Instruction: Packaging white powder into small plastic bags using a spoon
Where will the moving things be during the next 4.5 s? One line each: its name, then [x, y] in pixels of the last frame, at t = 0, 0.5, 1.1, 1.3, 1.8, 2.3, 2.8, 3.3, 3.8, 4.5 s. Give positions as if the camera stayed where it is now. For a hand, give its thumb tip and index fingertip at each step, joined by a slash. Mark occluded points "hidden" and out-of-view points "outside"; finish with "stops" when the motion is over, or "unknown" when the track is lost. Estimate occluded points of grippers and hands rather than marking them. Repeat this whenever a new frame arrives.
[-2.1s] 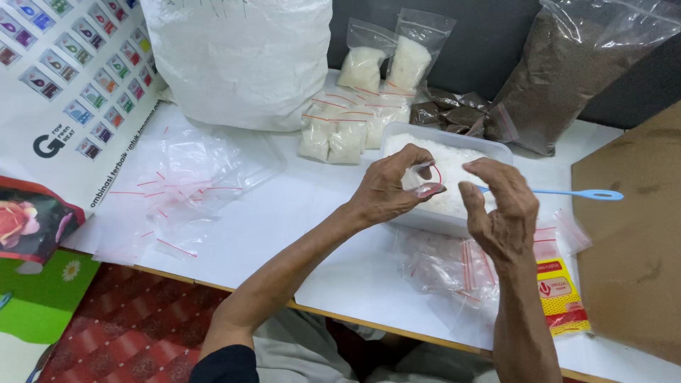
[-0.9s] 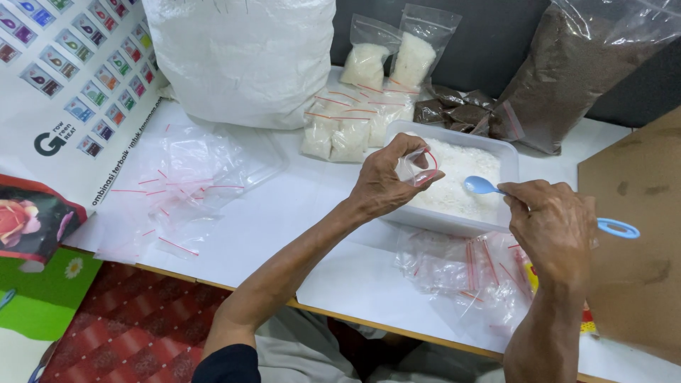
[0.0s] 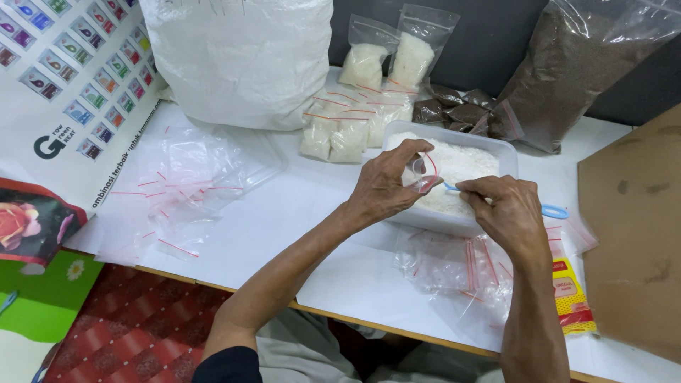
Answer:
long blue plastic spoon: [496, 198] [505, 195] [520, 197] [516, 198] [494, 194] [521, 200] [505, 180] [485, 174] [476, 165] [507, 208]
left hand: [438, 180]/[432, 149] [434, 184]/[433, 155] [425, 187]/[428, 161] [425, 187]/[428, 161] [428, 190]/[436, 159] [427, 187]/[431, 161] [428, 185]/[430, 160] [427, 185]/[431, 161] [427, 186]/[430, 159] [418, 187]/[429, 160]
right hand: [465, 195]/[459, 188] [476, 187]/[469, 181] [490, 187]/[485, 180] [483, 190]/[477, 181] [467, 192]/[450, 188] [500, 193]/[484, 178] [497, 175]/[486, 166] [485, 174]/[471, 163] [490, 180]/[477, 155] [536, 220]/[529, 215]

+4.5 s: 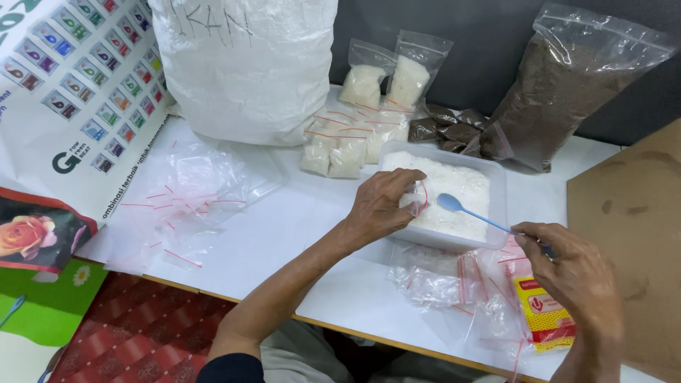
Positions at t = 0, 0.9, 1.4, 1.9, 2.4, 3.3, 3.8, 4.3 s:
long blue plastic spoon: [496, 226] [506, 207] [491, 203] [469, 204] stops
small clear zip bag with red seal: [415, 198] [414, 195] [385, 166] [385, 167] [384, 167] [379, 164] [386, 170] [381, 163]
left hand: [411, 205]/[421, 179] [416, 202]/[421, 175] [414, 175]/[397, 144] [411, 171]/[396, 145] [410, 172]/[397, 146] [405, 168]/[391, 141] [413, 176]/[399, 147] [407, 170]/[393, 139]
right hand: [522, 239]/[516, 233] [550, 202]/[569, 196] [542, 194]/[545, 186] [512, 197]/[509, 196] [515, 200]/[519, 194] [524, 200]/[517, 200] [510, 204]/[505, 202] [517, 206]/[511, 205]

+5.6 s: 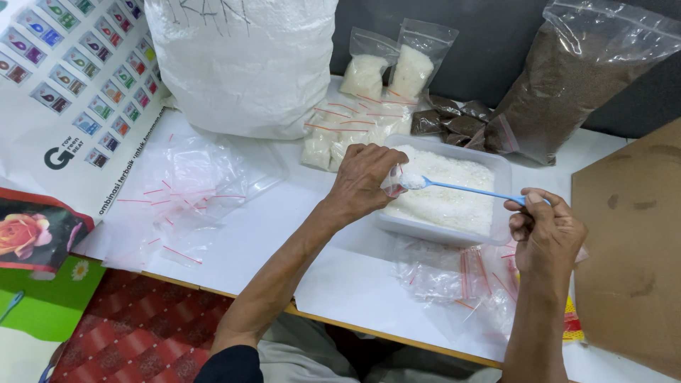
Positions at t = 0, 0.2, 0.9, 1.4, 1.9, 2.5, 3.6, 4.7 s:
long blue plastic spoon: [472, 190] [464, 188] [492, 198] [519, 220] [479, 214] [473, 210] [462, 184] [465, 183]
right hand: [530, 195]/[525, 192] [517, 192]/[512, 189] [557, 216]/[553, 212] [582, 223]/[576, 222] [529, 213]/[520, 214] [522, 209]/[516, 210] [522, 189]/[516, 189] [512, 183]/[504, 185]

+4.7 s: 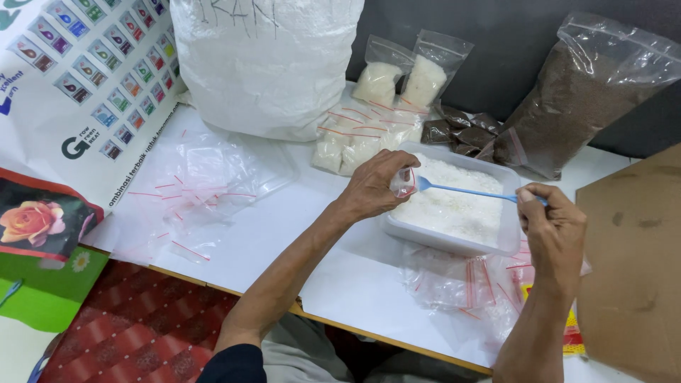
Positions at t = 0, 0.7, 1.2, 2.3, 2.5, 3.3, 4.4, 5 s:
long blue plastic spoon: [478, 193] [474, 192] [489, 190] [508, 213] [490, 208] [482, 199] [465, 203] [499, 215]
small clear zip bag with red seal: [403, 182] [395, 171] [400, 179] stops
right hand: [525, 194]/[516, 196] [522, 196]/[516, 197] [548, 199]/[540, 199] [561, 218]/[557, 211] [534, 211]/[528, 207] [529, 204]/[524, 202] [503, 221]/[507, 210] [553, 222]/[549, 216]

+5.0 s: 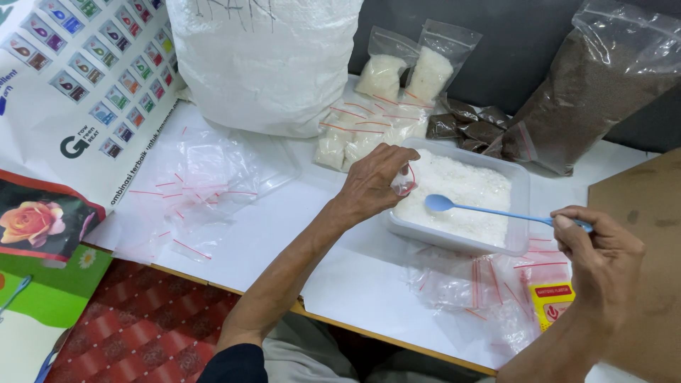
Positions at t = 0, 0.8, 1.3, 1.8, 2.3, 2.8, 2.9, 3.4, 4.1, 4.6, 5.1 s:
long blue plastic spoon: [507, 214] [471, 206] [482, 201] [486, 194] [476, 204] [510, 211] [497, 207] [479, 201] [487, 199] stops
small clear zip bag with red seal: [403, 180] [400, 171] [395, 166] [405, 182] stops
right hand: [564, 222]/[559, 214] [520, 211]/[513, 207] [537, 211]/[532, 206] [545, 209]/[539, 204] [521, 223]/[524, 214] [562, 224]/[558, 213] [544, 222]/[539, 209] [527, 212]/[521, 207] [542, 213]/[536, 207] [541, 214]/[537, 207] [544, 221]/[546, 212]

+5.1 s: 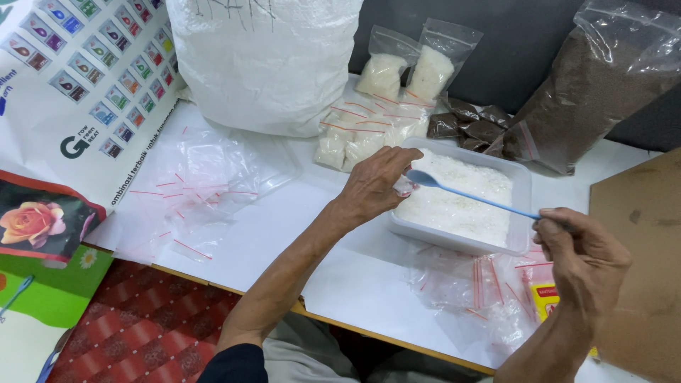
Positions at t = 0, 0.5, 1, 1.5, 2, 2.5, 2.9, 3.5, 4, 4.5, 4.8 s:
long blue plastic spoon: [486, 201] [491, 214] [479, 207] [497, 199] [481, 197] [479, 202] [506, 189] [492, 204] [473, 200] stops
small clear zip bag with red seal: [405, 183] [406, 181] [406, 177] [406, 177] [407, 184] [406, 181] [398, 166] stops
left hand: [408, 185]/[419, 159] [402, 186]/[418, 160] [416, 186]/[419, 158] [414, 185]/[418, 157] [404, 194]/[423, 149] [405, 190]/[421, 145] [418, 184]/[416, 138] stops
right hand: [546, 221]/[548, 211] [540, 224]/[530, 216] [527, 215]/[521, 210] [553, 214]/[547, 208] [539, 213]/[534, 206] [531, 222]/[533, 213] [562, 212]/[557, 206] [539, 213]/[531, 207] [516, 212]/[508, 209] [519, 208]/[513, 206] [523, 209]/[517, 207]

